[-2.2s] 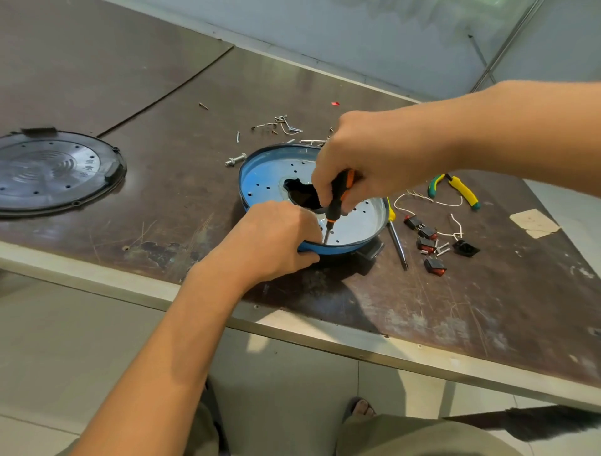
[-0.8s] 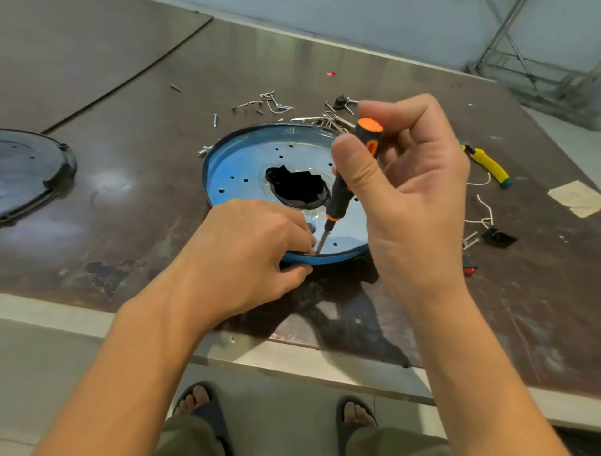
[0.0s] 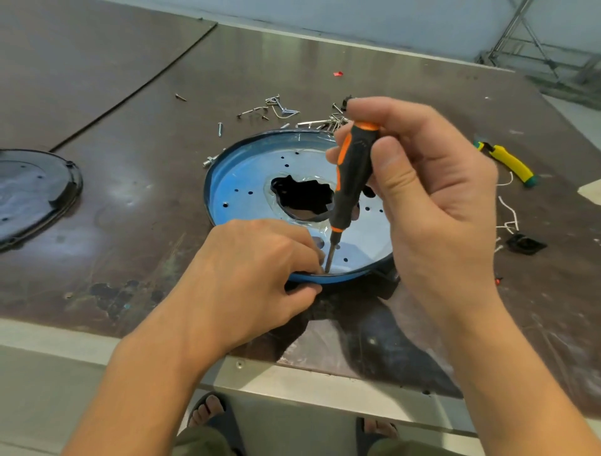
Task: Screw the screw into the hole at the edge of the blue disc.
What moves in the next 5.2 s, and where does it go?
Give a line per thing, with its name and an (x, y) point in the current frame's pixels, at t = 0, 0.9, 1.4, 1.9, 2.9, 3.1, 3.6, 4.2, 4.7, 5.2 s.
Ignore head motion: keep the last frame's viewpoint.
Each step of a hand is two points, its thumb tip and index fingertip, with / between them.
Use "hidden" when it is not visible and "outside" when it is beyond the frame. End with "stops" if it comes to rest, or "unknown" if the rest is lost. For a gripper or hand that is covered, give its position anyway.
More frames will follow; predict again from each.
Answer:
black and orange screwdriver: (347, 191) (349, 199) (355, 187) (360, 182) hidden hidden (421, 213) stops
blue metal disc: (303, 204) (305, 205) (305, 204) (305, 201) (312, 209) (317, 213) (316, 206) (320, 204) (318, 204) (315, 205)
left hand: (316, 285)/(316, 280) (320, 285)/(316, 276) (326, 276)/(314, 275) (317, 273)/(309, 269) (324, 295)/(327, 271) (352, 298)/(344, 260) (373, 253)/(341, 260) (343, 265)/(339, 268) (341, 261)/(335, 263) (341, 262)/(334, 258)
right hand: (370, 144)/(354, 118) (345, 162)/(352, 117) (365, 157)/(369, 106) (386, 140)/(386, 102) unknown

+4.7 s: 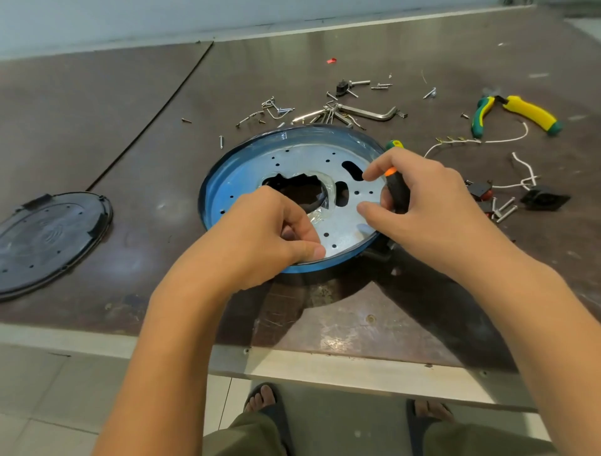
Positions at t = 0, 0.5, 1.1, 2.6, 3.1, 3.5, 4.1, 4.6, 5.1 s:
black and orange screwdriver: (397, 191) (398, 190) (399, 190) (399, 191) (398, 191) (399, 191) (416, 122) (345, 169) (342, 173)
left hand: (327, 247)/(320, 250) (327, 248)/(319, 245) (329, 249)/(308, 261) (327, 252)/(316, 246) (310, 242)/(325, 240) (321, 252)/(322, 240) (323, 293)/(314, 255) (294, 281)/(306, 268) (295, 279)/(306, 269)
right hand: (357, 205)/(363, 180) (356, 203)/(363, 178) (358, 205)/(362, 180) (357, 205)/(361, 179) (357, 204)/(361, 179) (356, 205)/(359, 179) (393, 90)/(423, 28) (342, 153)/(341, 111) (339, 155)/(341, 120)

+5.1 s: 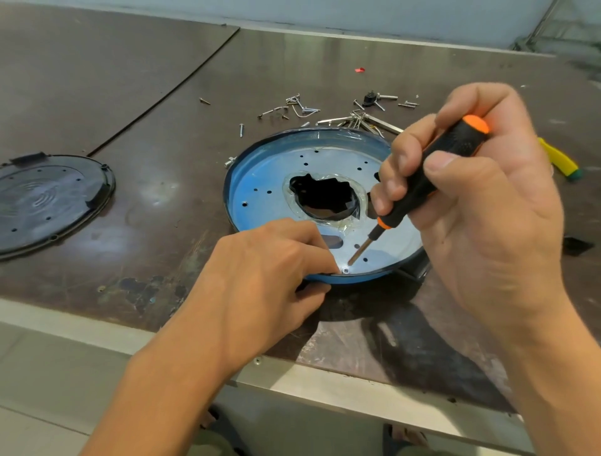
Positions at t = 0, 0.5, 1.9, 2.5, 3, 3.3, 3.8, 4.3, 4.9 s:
black and orange screwdriver: (417, 185) (420, 190) (392, 204) (400, 198) (381, 202) (387, 205) (389, 208) (385, 199) (377, 204)
left hand: (324, 289)/(337, 281) (327, 289)/(335, 278) (323, 287)/(350, 269) (326, 286)/(347, 273) (323, 286)/(343, 270) (324, 288)/(343, 273) (322, 291)/(340, 270) (324, 287)/(341, 270) (371, 299)/(356, 224)
right hand: (416, 166)/(433, 128) (418, 174)/(430, 135) (383, 184)/(382, 156) (410, 137)/(396, 133) (407, 164)/(357, 125) (335, 192)/(384, 178) (354, 172)/(401, 166) (353, 156)/(385, 169) (339, 183)/(395, 183)

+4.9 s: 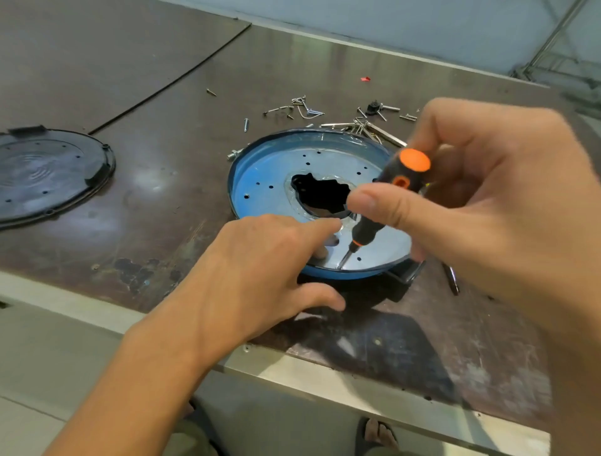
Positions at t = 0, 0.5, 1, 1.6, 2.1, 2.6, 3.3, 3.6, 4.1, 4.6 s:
black and orange screwdriver: (379, 205) (363, 194) (375, 191) (380, 197) (387, 196) (389, 201) (366, 197) (367, 201) (386, 204) (373, 203)
left hand: (363, 295)/(354, 225) (366, 230)/(375, 215) (384, 233)/(388, 198) (380, 225)/(380, 193) (373, 221)/(378, 235) (338, 274)/(318, 260) (330, 270)/(329, 244) (332, 269)/(334, 241) (336, 271)/(329, 250) (336, 270)/(338, 246)
right hand: (347, 182)/(397, 188) (400, 156)/(369, 125) (355, 186)/(373, 153) (360, 170)/(390, 159) (414, 174)/(361, 141) (396, 138)/(378, 153) (389, 134)/(343, 133) (370, 156)/(358, 147) (379, 164)/(391, 144) (389, 159)/(355, 152)

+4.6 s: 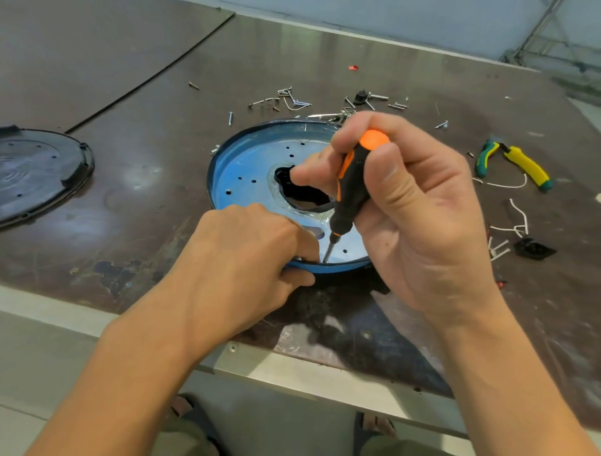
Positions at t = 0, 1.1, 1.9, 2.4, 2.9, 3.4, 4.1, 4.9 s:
black and orange screwdriver: (349, 196) (356, 194) (365, 194) (357, 198) (344, 196) (366, 199) (369, 199) (352, 195)
left hand: (321, 265)/(323, 240) (322, 265)/(320, 246) (320, 263)/(315, 246) (321, 266)/(319, 246) (324, 267)/(320, 243) (325, 271)/(318, 256) (325, 268)/(310, 253) (321, 269)/(318, 246)
right hand: (363, 148)/(329, 142) (354, 140)/(360, 133) (380, 137)/(376, 129) (353, 152)/(362, 137) (344, 152)/(321, 145) (356, 153)/(371, 142) (367, 134)/(385, 133) (372, 135)/(343, 142)

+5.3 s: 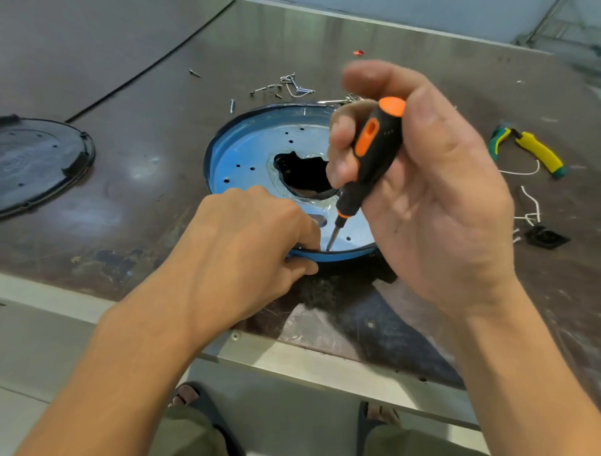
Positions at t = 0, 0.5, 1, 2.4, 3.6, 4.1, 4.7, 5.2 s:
black and orange screwdriver: (362, 172) (376, 182) (350, 182) (359, 182) (362, 178) (350, 193) (350, 192) (356, 187)
right hand: (394, 92)/(349, 91) (366, 123)/(386, 112) (348, 128)/(326, 130) (350, 131)/(351, 117) (385, 112)/(351, 127) (349, 126)/(336, 143) (359, 128)/(344, 124) (348, 130)/(373, 118)

